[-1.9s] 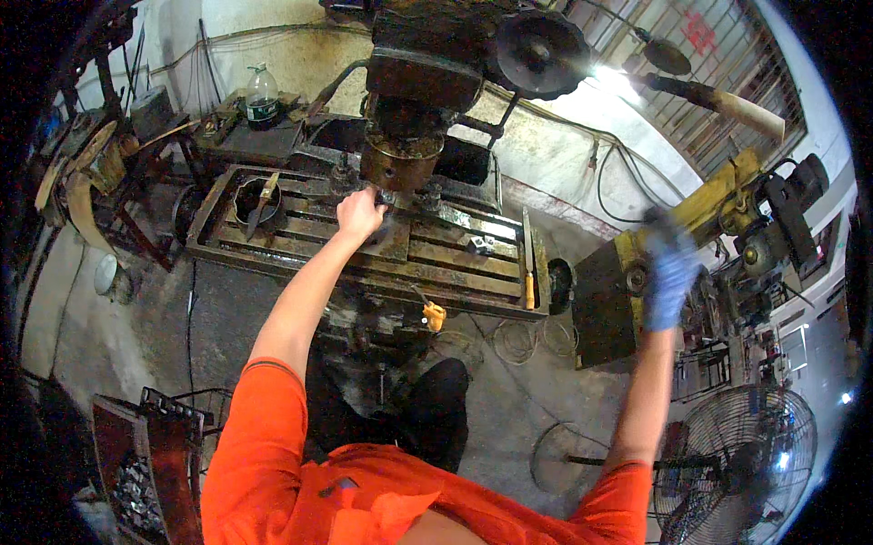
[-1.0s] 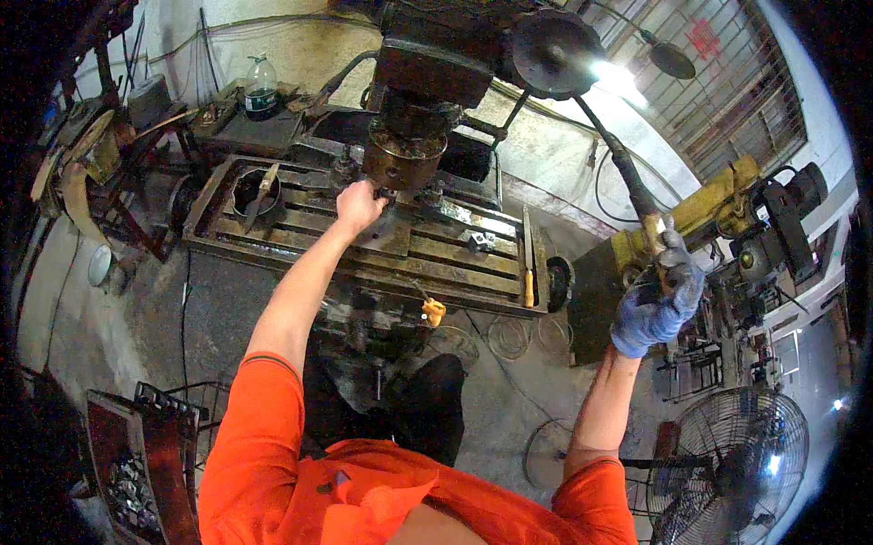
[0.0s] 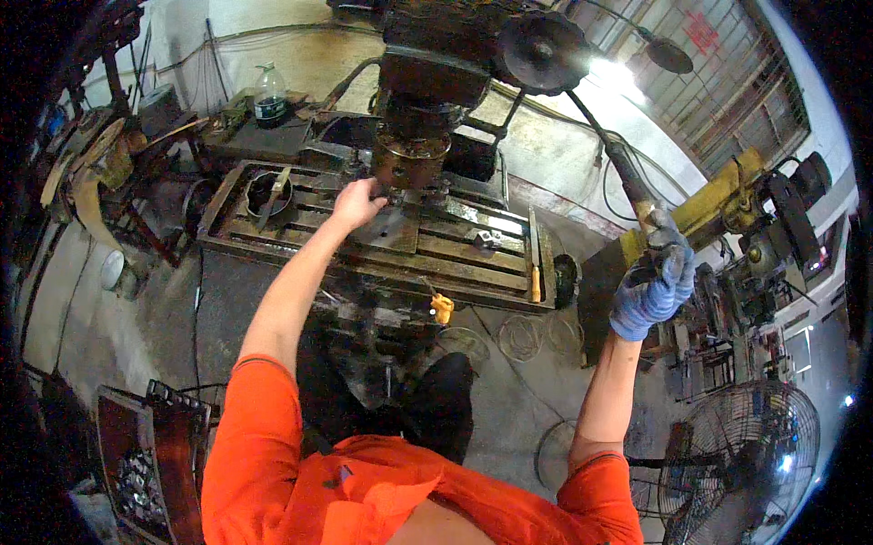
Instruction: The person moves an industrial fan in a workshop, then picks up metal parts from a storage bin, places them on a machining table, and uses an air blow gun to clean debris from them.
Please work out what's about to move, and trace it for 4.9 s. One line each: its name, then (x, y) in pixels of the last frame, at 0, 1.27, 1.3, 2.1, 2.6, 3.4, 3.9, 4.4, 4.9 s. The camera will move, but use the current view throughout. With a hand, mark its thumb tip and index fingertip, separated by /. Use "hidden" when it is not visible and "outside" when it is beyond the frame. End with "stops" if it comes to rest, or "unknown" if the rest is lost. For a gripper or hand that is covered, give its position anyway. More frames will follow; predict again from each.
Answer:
long machine feed lever: (630, 177) (629, 179) (630, 179) (609, 182) (601, 183) (621, 183) (651, 154) (679, 121) (685, 107)
wooden-handled oil brush: (274, 196) (368, 194) (370, 194) (381, 212) (378, 216) (388, 212) (395, 203) (366, 197) (282, 186)
left hand: (384, 201)/(375, 187) (357, 199)/(357, 195) (361, 200)/(361, 196) (356, 221)/(357, 215) (355, 226)/(354, 219) (364, 221)/(361, 216) (370, 210)/(369, 207) (343, 205)/(343, 202) (270, 210)/(268, 201)
right hand: (681, 253)/(664, 228) (685, 258)/(658, 240) (684, 256)/(657, 239) (658, 269)/(638, 242) (643, 273)/(617, 253) (666, 258)/(661, 225) (723, 213)/(710, 190) (772, 168)/(756, 143) (441, 325)/(446, 318)

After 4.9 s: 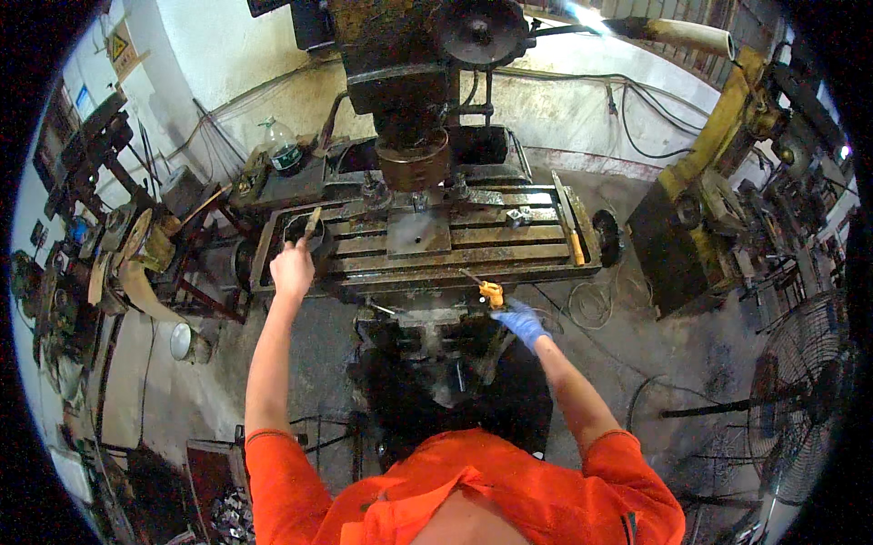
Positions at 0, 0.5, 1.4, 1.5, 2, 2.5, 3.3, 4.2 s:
yellow air blow gun: (490, 293) (551, 245) (445, 322) (441, 335) (418, 367) (418, 369) (419, 341) (489, 293)
small square metal part: hidden hidden hidden hidden hidden hidden (354, 311) (420, 209)
left hand: (306, 251)/(301, 243) (273, 279)/(273, 271) (356, 339)/(358, 331) (373, 327)/(380, 332) (296, 380)/(301, 376) (240, 512)/(235, 514) (349, 312)/(339, 308) (420, 220)/(418, 208)
right hand: (496, 311)/(500, 303) (518, 275)/(534, 255) (476, 332)/(497, 320) (467, 356)/(485, 344) (446, 381)/(456, 368) (446, 386)/(455, 373) (439, 354)/(459, 341) (509, 309)/(517, 301)

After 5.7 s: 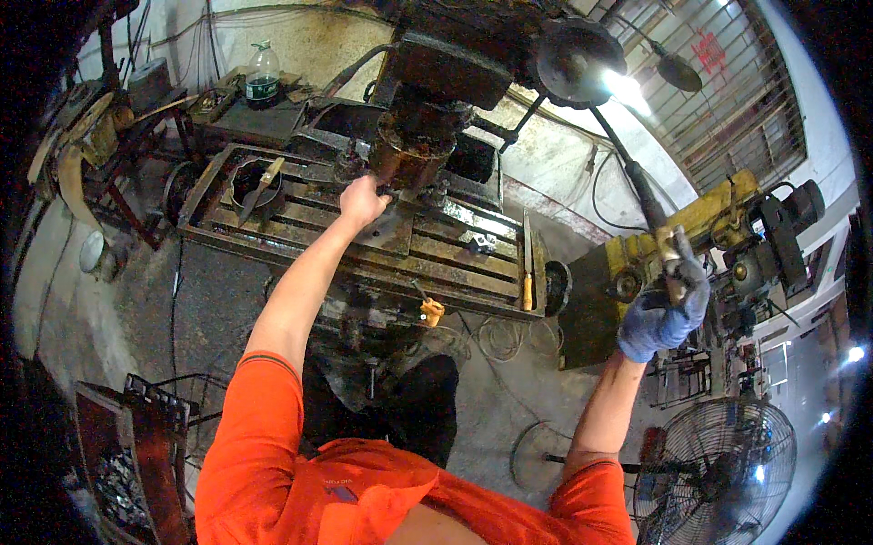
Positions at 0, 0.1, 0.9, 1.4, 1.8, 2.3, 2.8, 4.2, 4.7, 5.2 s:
yellow air blow gun: (431, 309) (431, 309) (431, 309) (431, 309) (431, 309) (431, 309) (431, 309) (475, 289) (412, 226) (293, 372)
long machine feed lever: (641, 184) (647, 186) (624, 194) (613, 197) (613, 198) (639, 197) (658, 183) (705, 134) stops
small square metal part: hidden hidden hidden hidden hidden (108, 469) hidden (91, 338) (119, 319) (176, 314)
left hand: (387, 200)/(375, 189) (390, 201)/(376, 190) (267, 252)/(271, 236) (140, 293)/(141, 284) (100, 338)/(101, 330) (108, 468)/(99, 465) (116, 453)/(114, 451) (83, 343)/(84, 337) (108, 320)/(111, 310) (170, 318)/(172, 304)
right hand: (694, 277)/(678, 259) (700, 276)/(681, 259) (676, 292)/(649, 276) (646, 294)/(627, 278) (634, 283)/(631, 264) (678, 275)/(664, 266) (703, 249)/(699, 228) (444, 307)/(460, 293) (418, 250)/(429, 251) (311, 399)/(334, 383)

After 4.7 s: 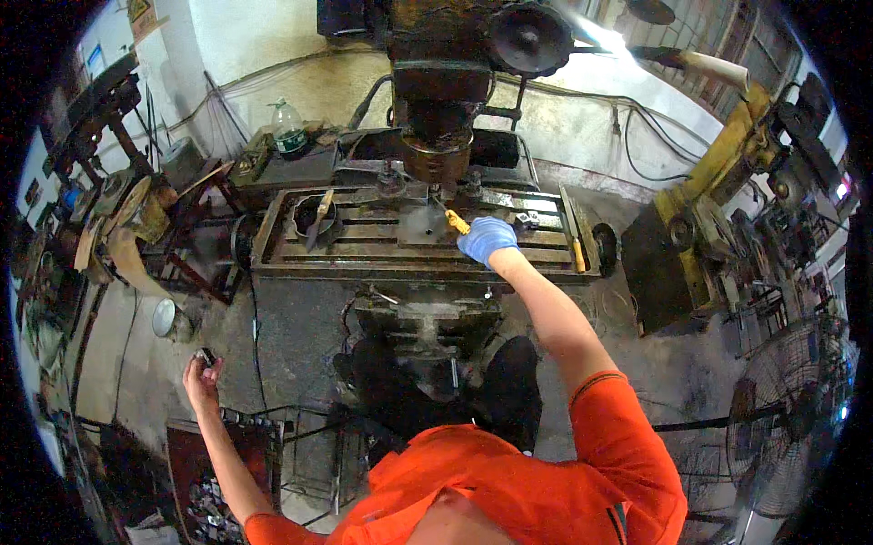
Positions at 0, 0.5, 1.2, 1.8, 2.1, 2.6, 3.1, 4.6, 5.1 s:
yellow air blow gun: (456, 221) (374, 367) (389, 357) (388, 311) (391, 331) (404, 329) (403, 333) (500, 340) (521, 266)
small square metal part: (206, 358) (262, 337) (285, 337) (349, 370) (367, 379) (385, 361) (379, 359) (391, 285) (422, 213)
left hand: (195, 360)/(197, 352) (257, 340)/(257, 330) (290, 349)/(283, 339) (342, 382)/(347, 384) (356, 384)/(360, 386) (363, 378)/(361, 377) (369, 367)/(375, 364) (386, 293)/(389, 285) (421, 219)/(418, 208)
right hand: (466, 240)/(477, 239) (394, 384)/(413, 368) (405, 382)/(419, 368) (406, 358)/(389, 343) (415, 373)/(378, 345) (413, 373)/(394, 353) (423, 370)/(415, 363) (518, 362)/(524, 353) (513, 285)/(512, 272)

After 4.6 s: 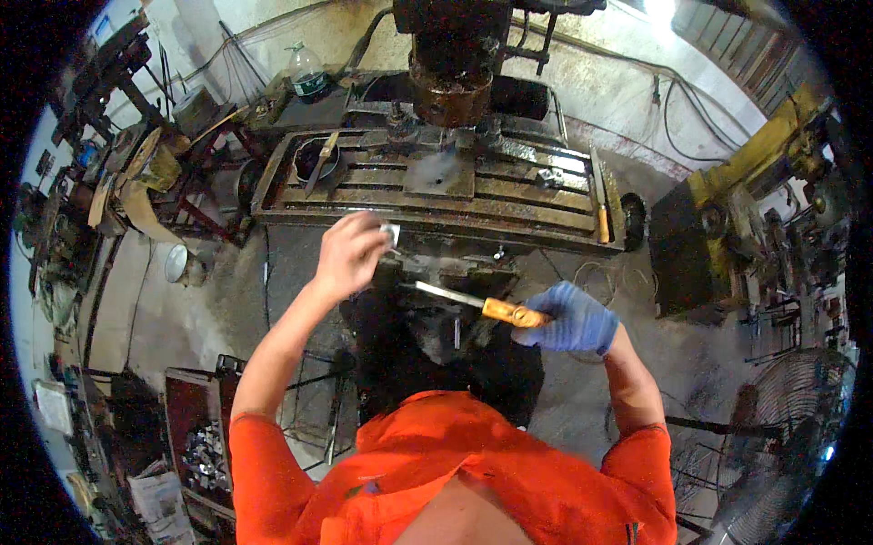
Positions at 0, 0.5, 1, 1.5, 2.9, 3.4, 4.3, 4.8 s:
yellow air blow gun: (502, 311) (538, 228) (501, 245) stops
long machine feed lever: (727, 3) (727, 3) (727, 3) (727, 3) (688, 76) (679, 78) (671, 77) (674, 84)
wooden-handled oil brush: (322, 159) (322, 159) (322, 159) (322, 159) (322, 159) (322, 159) (319, 158) (408, 139)
small square metal part: (389, 236) (437, 159) (436, 156) (442, 144) (443, 142) (444, 143) hidden hidden
left hand: (384, 245)/(386, 236) (434, 166)/(433, 154) (439, 167)/(438, 159) (444, 161)/(442, 149) (444, 150)/(434, 142) (444, 150)/(429, 145) (316, 185)/(309, 166) (402, 147)/(400, 142)
right hand: (519, 339)/(529, 328) (527, 248)/(528, 233) (490, 260)/(494, 247) (516, 260)/(525, 254) (780, 153)/(743, 137) (769, 164)/(731, 149) (760, 175)/(727, 151) (758, 181)/(724, 163)

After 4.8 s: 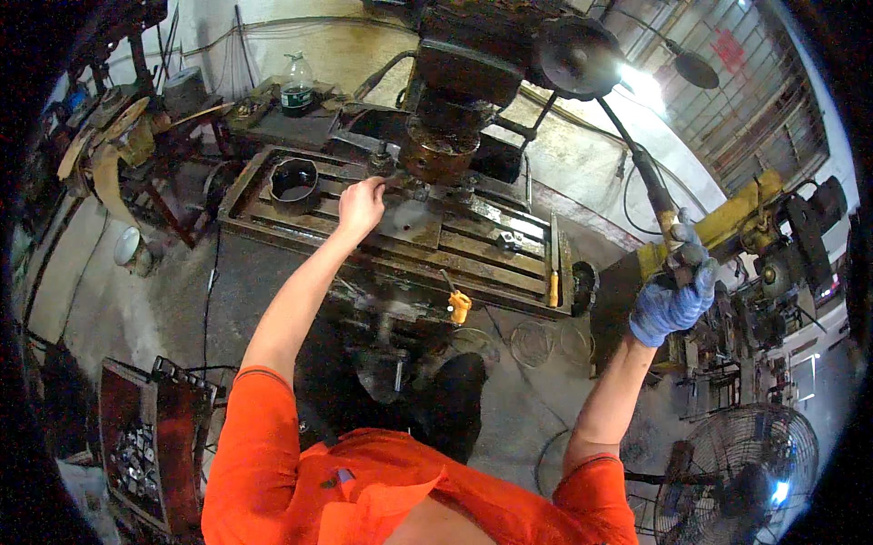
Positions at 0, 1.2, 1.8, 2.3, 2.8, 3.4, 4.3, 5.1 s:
yellow air blow gun: (458, 304) (458, 304) (458, 304) (458, 304) (458, 304) (458, 304) (486, 275) (409, 308)
long machine feed lever: (651, 177) (626, 189) (636, 184) (661, 173) (706, 124) (720, 111) stops
wooden-handled oil brush: (389, 180) (404, 207) (409, 203) (415, 199) (409, 193) (311, 168) (307, 179) (307, 179)
left hand: (381, 187)/(380, 181) (384, 215)/(384, 207) (388, 215)/(389, 205) (394, 210)/(393, 201) (399, 199)/(399, 193) (302, 183)/(300, 176) (210, 279)/(207, 270) (255, 299)/(257, 285)
right hand: (711, 268)/(682, 251) (666, 285)/(640, 282) (683, 282)/(654, 269) (728, 257)/(695, 240) (777, 153)/(778, 145) (570, 293)/(563, 291) (490, 300)/(509, 281) (416, 337)/(442, 328)

